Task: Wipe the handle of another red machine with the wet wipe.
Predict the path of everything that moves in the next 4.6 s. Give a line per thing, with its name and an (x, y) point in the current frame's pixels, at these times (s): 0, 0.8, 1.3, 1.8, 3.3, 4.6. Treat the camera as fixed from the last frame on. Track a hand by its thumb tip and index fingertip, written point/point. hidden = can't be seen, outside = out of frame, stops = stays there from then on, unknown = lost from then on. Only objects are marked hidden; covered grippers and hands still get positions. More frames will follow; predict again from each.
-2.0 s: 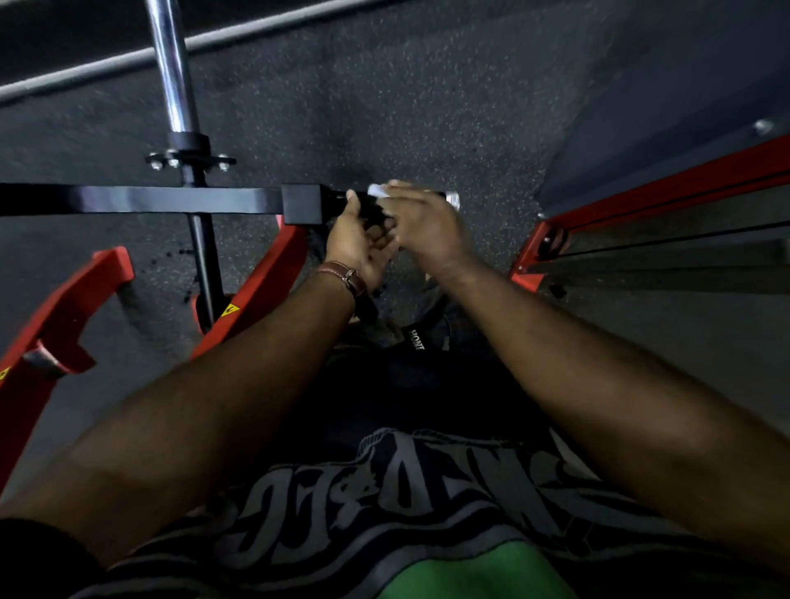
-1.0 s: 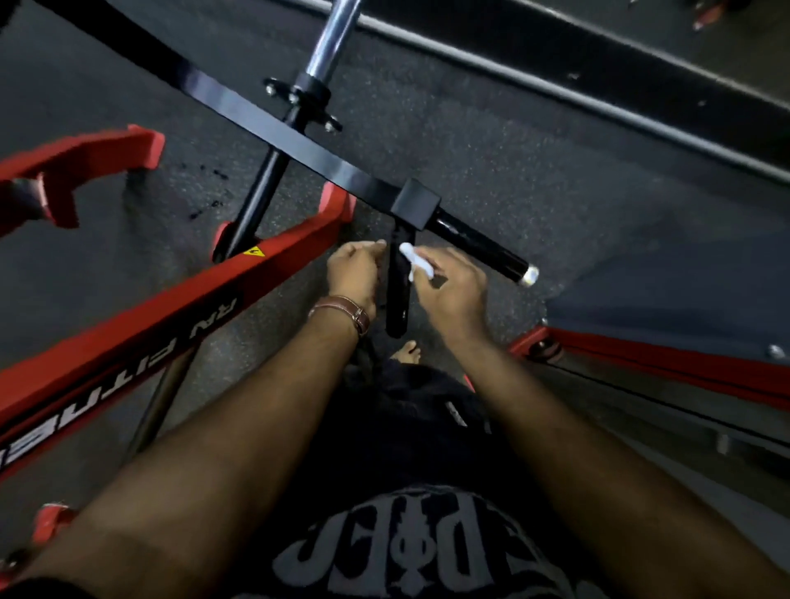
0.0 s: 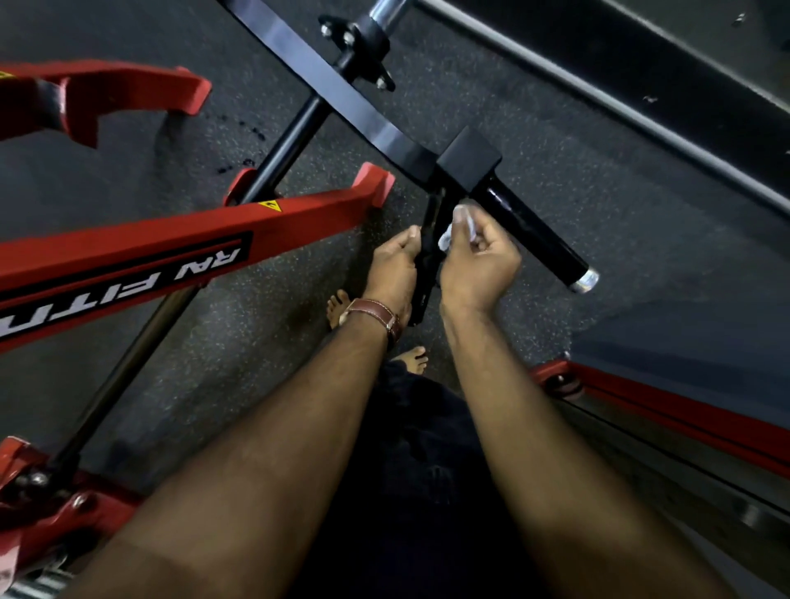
white wet wipe: (454, 231) (406, 209) (404, 212) (403, 214) (422, 222) (433, 252)
left hand: (420, 234)/(444, 235) (373, 215)/(442, 246) (369, 213)/(441, 250) (372, 219)/(438, 238) (413, 243)/(410, 228) (398, 235)/(425, 246)
right hand: (457, 221)/(457, 216) (415, 229)/(414, 225) unknown

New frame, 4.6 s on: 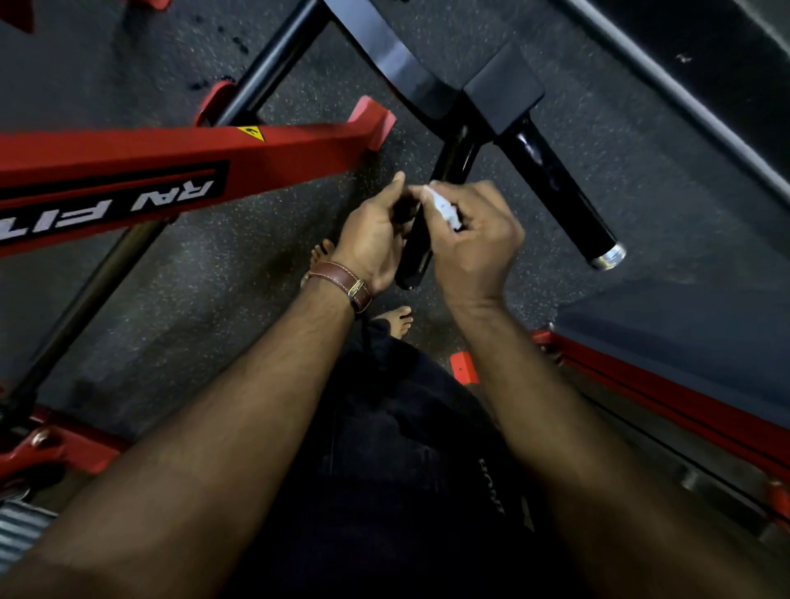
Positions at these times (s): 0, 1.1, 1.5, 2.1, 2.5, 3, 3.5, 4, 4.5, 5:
white wet wipe: (443, 207) (421, 186) (419, 201) (416, 223) (414, 237) (432, 231) (444, 196) (449, 209) (463, 197) (445, 236)
left hand: (402, 183)/(433, 200) (396, 229)/(420, 227) (336, 200)/(418, 219) (345, 203)/(417, 225) (355, 203)/(420, 226) (362, 196)/(420, 228) (372, 196)/(421, 229) (381, 199)/(420, 229) (400, 250)/(412, 241) (400, 252)/(410, 246)
right hand: (434, 201)/(438, 196) (421, 210)/(412, 201) (408, 194)/(412, 193) (388, 263)/(388, 257) (407, 254)/(411, 250) (436, 218)/(440, 220) (441, 191)/(451, 199) (449, 194)/(456, 209) (473, 165)/(476, 160) (442, 232)/(442, 220)

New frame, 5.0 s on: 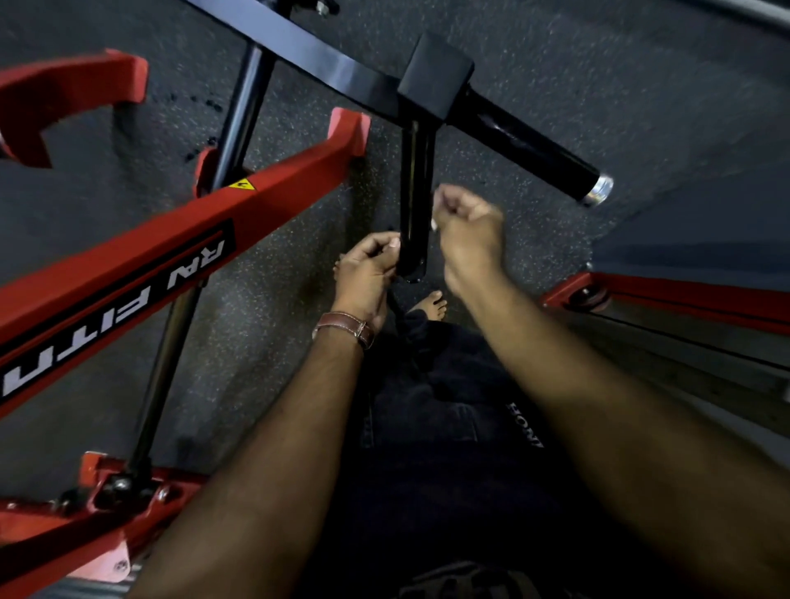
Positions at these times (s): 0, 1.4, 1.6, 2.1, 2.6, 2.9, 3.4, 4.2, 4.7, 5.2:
white wet wipe: (434, 222) (401, 260) (424, 203) (437, 208) (391, 264) (428, 271) (391, 221) (404, 152) (394, 134) (398, 143)
left hand: (399, 250)/(406, 242) (341, 236)/(416, 256) (336, 242)/(412, 253) (363, 236)/(398, 232) (364, 246)/(388, 241) (393, 249)/(409, 241) (397, 246)/(405, 248) (402, 251)/(401, 237) (403, 249)/(395, 241) (400, 264)/(405, 246)
right hand: (430, 220)/(427, 209) (406, 252)/(415, 253) (427, 190)/(436, 199) (439, 201)/(430, 197) (408, 249)/(399, 241) (429, 259)/(431, 255) (403, 224)/(401, 233) (421, 158)/(406, 156) (415, 156)/(403, 155) (412, 164)/(407, 159)

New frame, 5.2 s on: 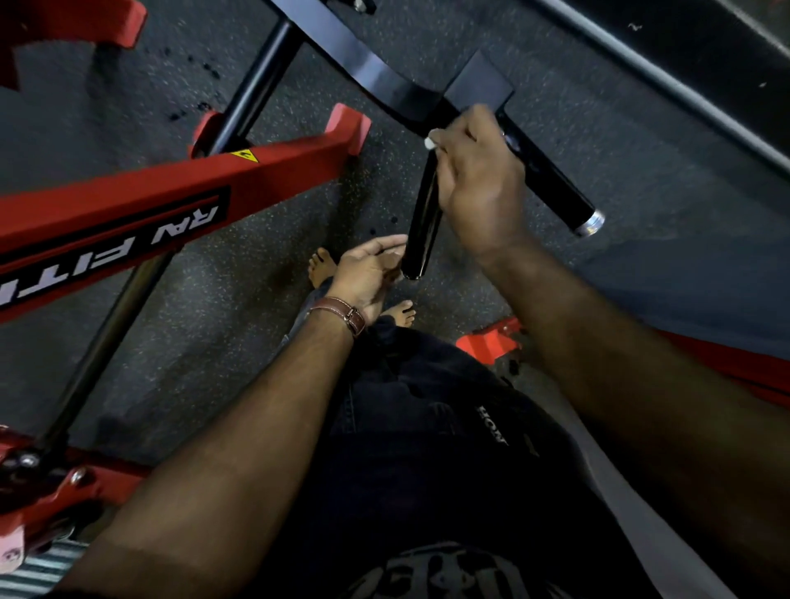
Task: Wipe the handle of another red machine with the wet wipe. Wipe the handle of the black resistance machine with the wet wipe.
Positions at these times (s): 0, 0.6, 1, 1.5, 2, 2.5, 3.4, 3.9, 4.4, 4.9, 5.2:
white wet wipe: (431, 143) (428, 175) (425, 146) (431, 154) (413, 173) (459, 165) (422, 276) (603, 328) outside outside outside
left hand: (401, 260)/(409, 244) (394, 277)/(412, 249) (395, 279)/(412, 250) (398, 270)/(413, 246) (400, 267)/(409, 249) (398, 262)/(406, 249) (384, 265)/(392, 264) (540, 310)/(588, 298) (781, 548)/outside outside outside
right hand: (441, 165)/(434, 160) (438, 194)/(435, 188) (430, 161)/(432, 165) (456, 151)/(445, 156) (440, 190)/(438, 176) (449, 183)/(454, 169) (413, 276)/(422, 273) (632, 305)/(629, 301) outside unknown

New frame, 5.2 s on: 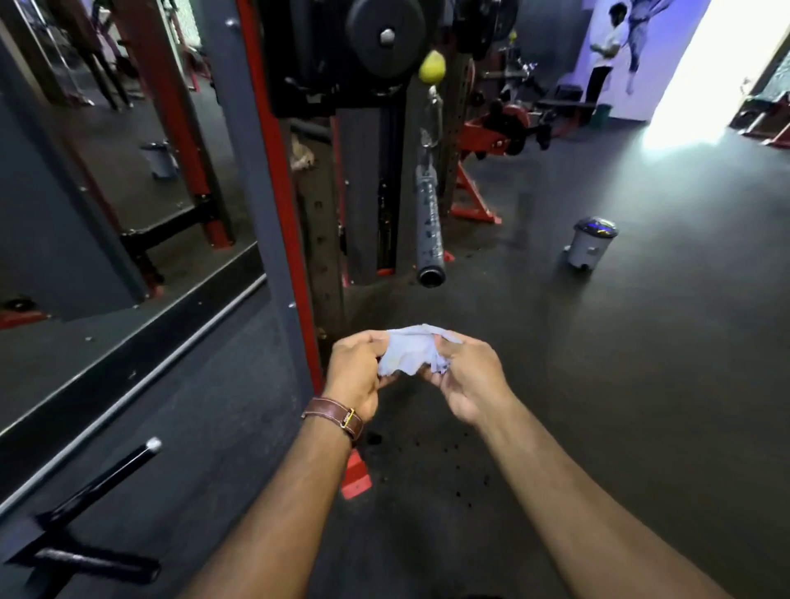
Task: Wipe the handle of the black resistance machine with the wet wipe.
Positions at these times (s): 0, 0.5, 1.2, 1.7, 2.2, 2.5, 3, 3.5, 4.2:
white wet wipe: (415, 351) (483, 326) (455, 282) (469, 210) (478, 229) (443, 249) (444, 233) (445, 222) (435, 222)
black straight cable bar handle: (427, 183) (427, 183) (427, 183) (433, 182) (485, 167) (491, 164) (480, 158) (471, 155) (471, 154)
left hand: (393, 344)/(405, 341) (464, 352)/(465, 330) (447, 279)/(453, 277) (392, 271)/(395, 263) (427, 297)/(424, 291) (441, 283)/(411, 276) (442, 270)/(420, 249) (446, 259)/(433, 239) (451, 254)/(436, 235)
right hand: (435, 344)/(422, 338) (489, 298)/(489, 300) (451, 272)/(451, 273) (473, 211)/(470, 199) (477, 226)/(459, 211) (449, 261)/(440, 251) (447, 230)/(441, 221) (449, 220)/(441, 210) (456, 233)/(450, 232)

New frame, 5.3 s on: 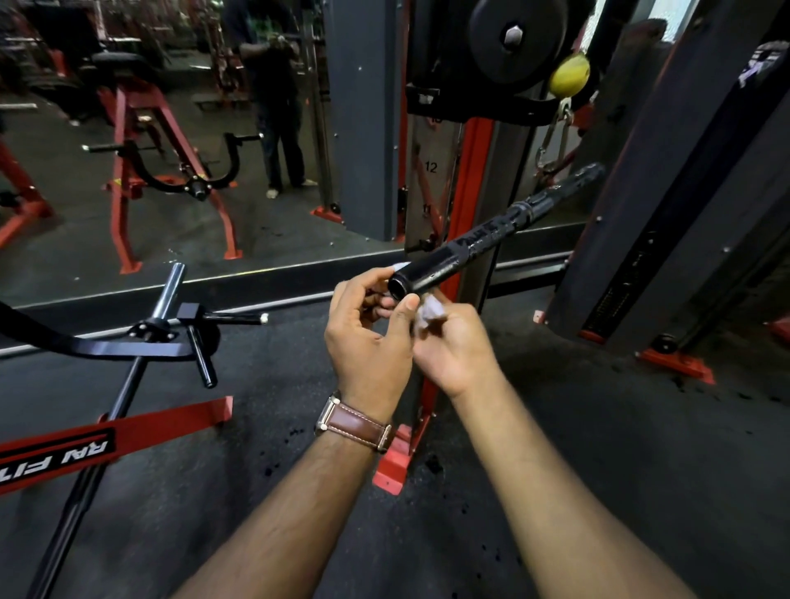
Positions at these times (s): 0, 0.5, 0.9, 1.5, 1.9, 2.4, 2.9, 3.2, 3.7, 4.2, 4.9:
white wet wipe: (427, 309) (415, 290) (423, 272) (392, 275) (465, 277) (408, 299) (441, 302) (377, 273) (393, 265) (464, 288) (437, 298)
black straight cable bar handle: (531, 211) (539, 210) (536, 210) (536, 215) (540, 219) (537, 222) (519, 231) (515, 234) (514, 234) (531, 236) (520, 237)
left hand: (408, 301)/(394, 272) (413, 299)/(402, 273) (399, 293)/(388, 268) (387, 296)/(377, 270) (399, 296)/(382, 276) (396, 300)/(375, 277) (380, 277)/(360, 278) (357, 277)/(363, 274) (356, 284)/(363, 277) (377, 295)/(377, 298) (393, 285)/(395, 282)
right hand: (420, 297)/(408, 275) (427, 293)/(417, 275) (440, 272)/(431, 251) (427, 259)/(410, 250) (468, 274)/(473, 260) (403, 290)/(404, 275) (453, 285)/(446, 269) (398, 257)/(388, 251) (408, 264)/(396, 256) (459, 289)/(473, 269) (432, 284)/(432, 272)

